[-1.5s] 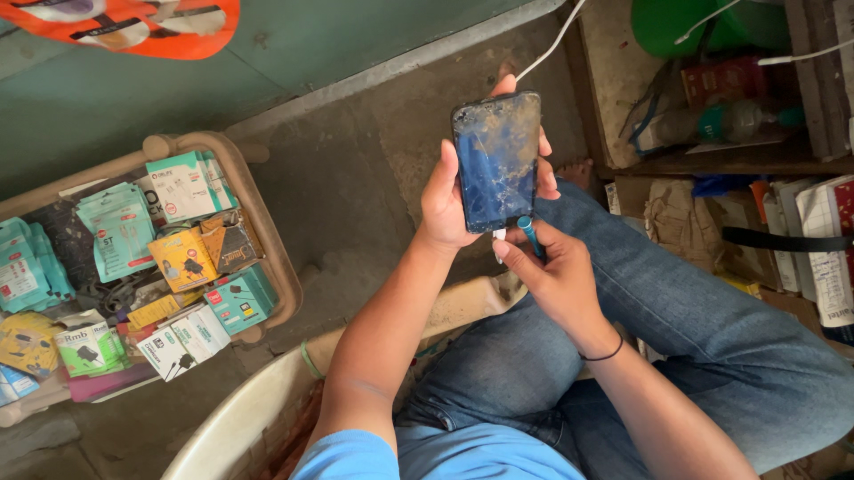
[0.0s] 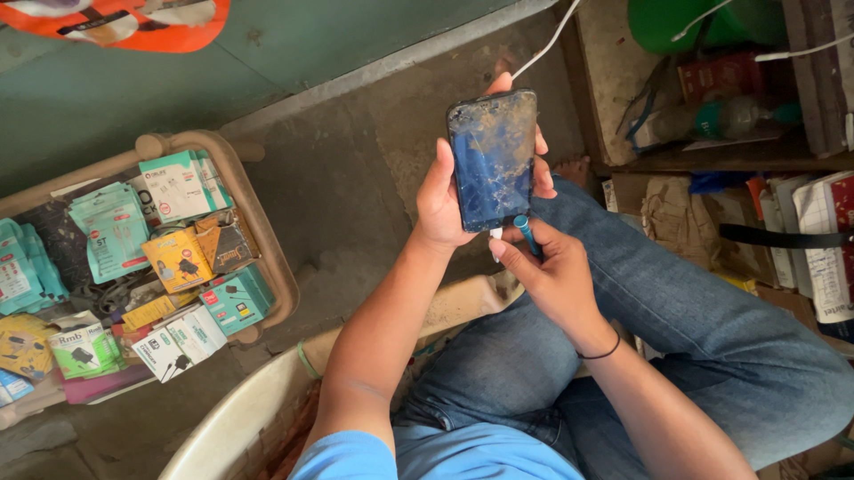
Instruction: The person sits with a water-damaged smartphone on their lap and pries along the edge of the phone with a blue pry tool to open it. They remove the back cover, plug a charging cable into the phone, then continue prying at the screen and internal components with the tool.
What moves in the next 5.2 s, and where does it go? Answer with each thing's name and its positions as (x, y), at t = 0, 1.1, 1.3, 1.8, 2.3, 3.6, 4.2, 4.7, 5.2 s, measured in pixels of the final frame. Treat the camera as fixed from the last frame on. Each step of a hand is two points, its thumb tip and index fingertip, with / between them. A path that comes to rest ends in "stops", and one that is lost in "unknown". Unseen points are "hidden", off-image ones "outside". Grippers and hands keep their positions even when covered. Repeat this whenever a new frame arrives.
cracked black smartphone: (492, 160) (492, 162) (493, 163) (501, 186) (508, 198) (482, 150) stops
white charging cable: (544, 51) (544, 51) (544, 50) (514, 70) (513, 69) (559, 61) (558, 72) (553, 64) (555, 65)
left hand: (434, 143)/(503, 85) (435, 143)/(504, 87) (436, 147)/(506, 90) (443, 183)/(521, 131) (449, 203)/(537, 151) (427, 125)/(517, 123) stops

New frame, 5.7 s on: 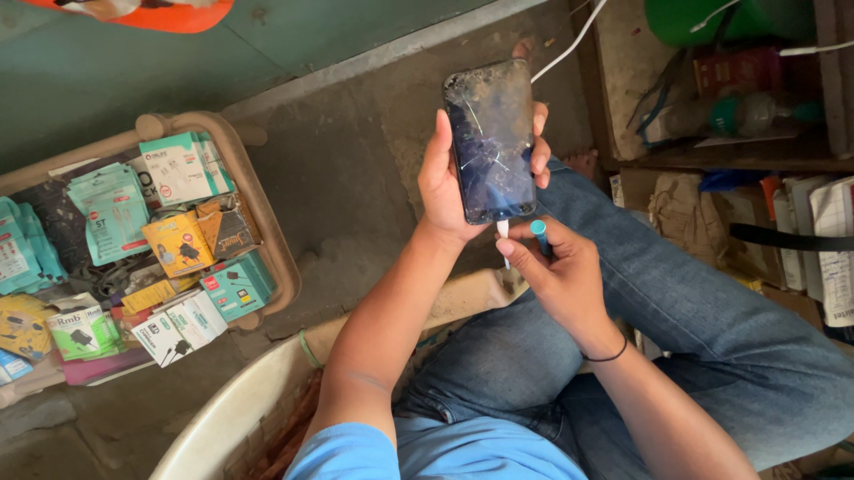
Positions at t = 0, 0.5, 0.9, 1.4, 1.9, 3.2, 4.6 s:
cracked black smartphone: (491, 141) (503, 145) (516, 156) (515, 153) (514, 153) (499, 139) (485, 135)
blue pry tool: (542, 237) (540, 279) (581, 211) (526, 260) (528, 264) (517, 278) (562, 230)
left hand: (437, 110)/(528, 107) (449, 114)/(537, 113) (460, 127)/(530, 93) (463, 119)/(550, 127) (460, 118)/(547, 125) (445, 110)/(530, 107) (430, 106)/(519, 102)
right hand: (503, 246)/(506, 237) (527, 240)/(520, 209) (566, 186)/(589, 120) (516, 232)/(513, 181) (522, 232)/(520, 188) (512, 247)/(502, 210) (517, 231)/(518, 220)

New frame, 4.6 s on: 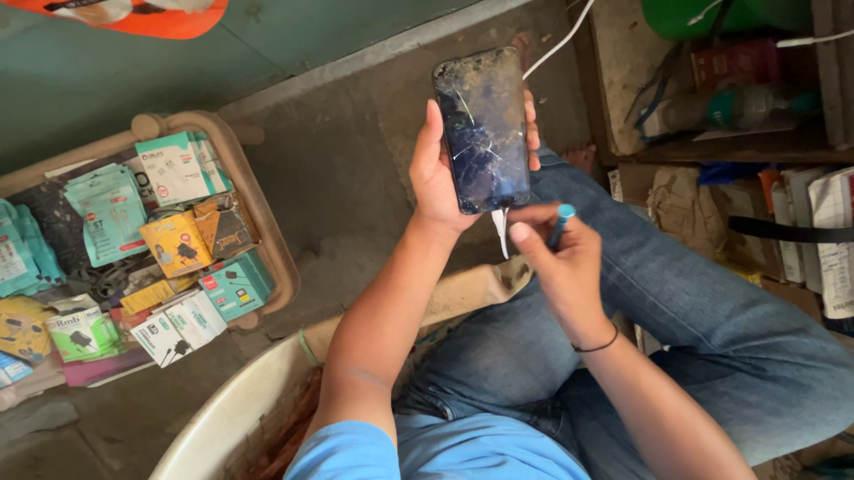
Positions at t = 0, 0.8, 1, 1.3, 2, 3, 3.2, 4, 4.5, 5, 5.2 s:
cracked black smartphone: (482, 131) (497, 142) (497, 141) (444, 109) (471, 123) (476, 125) (477, 127) (481, 132) (480, 131) (485, 137) (487, 138)
blue pry tool: (560, 225) (560, 234) (563, 234) (531, 258) (567, 232) (557, 239) (555, 251) (547, 309) (539, 360) (621, 195) (601, 186)
white charging cable: (564, 41) (575, 48) (579, 53) (562, 88) (533, 52) (568, 49) stops
left hand: (427, 102)/(516, 97) (440, 110)/(529, 108) (441, 111)/(528, 108) (382, 92)/(466, 72) (412, 99)/(502, 88) (419, 102)/(497, 76) (417, 103)/(498, 79) (424, 106)/(508, 93) (424, 105)/(509, 97) (429, 107)/(511, 83) (433, 108)/(518, 99)
right hand: (515, 227)/(516, 216) (509, 228)/(510, 234) (512, 231)/(514, 235) (487, 255)/(487, 253) (518, 223)/(526, 209) (542, 267)/(511, 241) (546, 425)/(530, 433) (540, 476)/outside (545, 336)/(543, 331) (617, 196)/(638, 188) (615, 192)/(633, 179)

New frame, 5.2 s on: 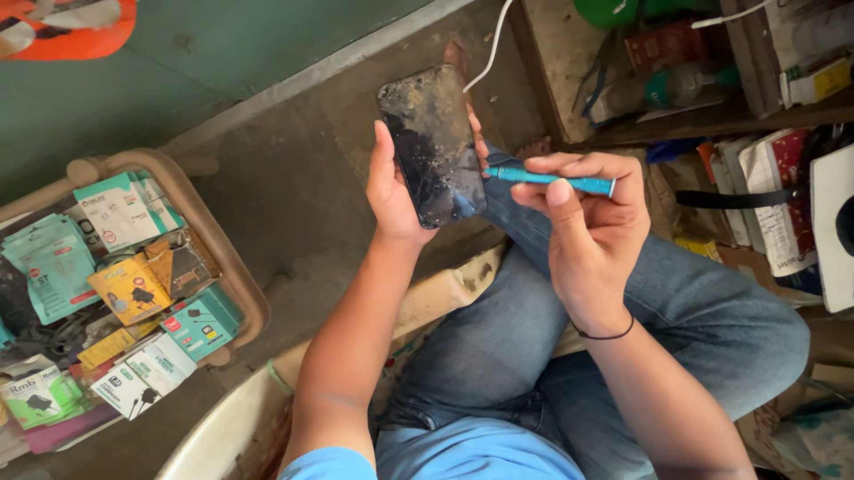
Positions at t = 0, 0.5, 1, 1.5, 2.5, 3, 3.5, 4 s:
blue pry tool: (544, 180) (530, 176) (526, 174) (526, 176) (507, 204) stops
left hand: (373, 122)/(456, 104) (377, 122)/(457, 105) (375, 123)/(455, 107) (374, 123)/(456, 109) (383, 125)/(468, 118) stops
right hand: (558, 185)/(574, 170) (542, 190)/(546, 174) (536, 187)/(540, 172) (536, 189)/(539, 173) (493, 214)/(519, 193) (493, 218)/(521, 197) (496, 214)/(522, 197) (497, 212)/(523, 198)

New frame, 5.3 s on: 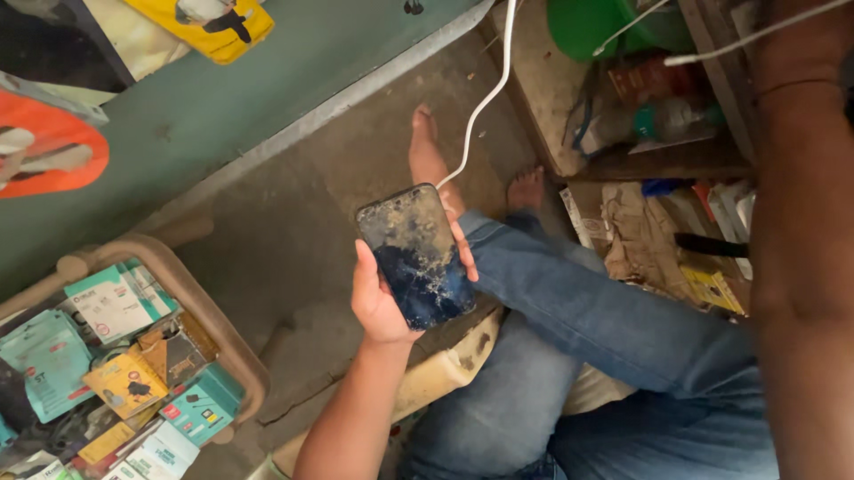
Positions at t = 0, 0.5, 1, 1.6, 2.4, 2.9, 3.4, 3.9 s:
cracked black smartphone: (416, 257) (423, 254) (432, 247) (440, 241) (435, 321) (430, 322) (425, 238) (426, 244)
blue pry tool: hidden hidden hidden (713, 310) (583, 413) (585, 398) (583, 341) (587, 354)
dirty clear phone back cover: hidden hidden hidden (687, 204) (495, 287) (486, 292) (492, 290) (494, 300)
left hand: (359, 240)/(440, 211) (365, 239)/(441, 208) (372, 230)/(455, 200) (383, 215)/(466, 193) (425, 278)/(502, 204) (415, 295)/(495, 210) (441, 327)/(501, 215) (436, 339)/(501, 227)

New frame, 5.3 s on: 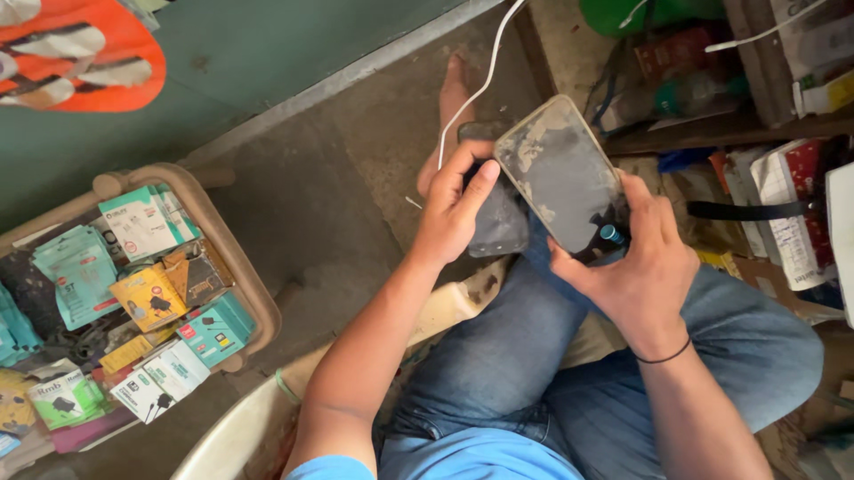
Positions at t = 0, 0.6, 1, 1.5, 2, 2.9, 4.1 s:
cracked black smartphone: (496, 211) (482, 213) (478, 216) (477, 222) (478, 224) (474, 199) (478, 245)
blue pry tool: (610, 233) (598, 239) (596, 239) (597, 238) (601, 231) (606, 264) (628, 262)
dirty clear phone back cover: (563, 179) (550, 189) (547, 191) (540, 196) (548, 201) (543, 247) (559, 244)
left hand: (498, 165)/(504, 157) (485, 178)/(494, 171) (482, 182)/(491, 172) (473, 190)/(488, 186) (476, 193)/(492, 187) (480, 215)/(486, 205) (494, 210)/(509, 212)
right hand: (551, 242)/(624, 174) (551, 245)/(610, 176) (550, 248)/(606, 179) (544, 257)/(593, 185) (550, 261)/(587, 185) (576, 295)/(586, 216) (586, 291)/(604, 210)

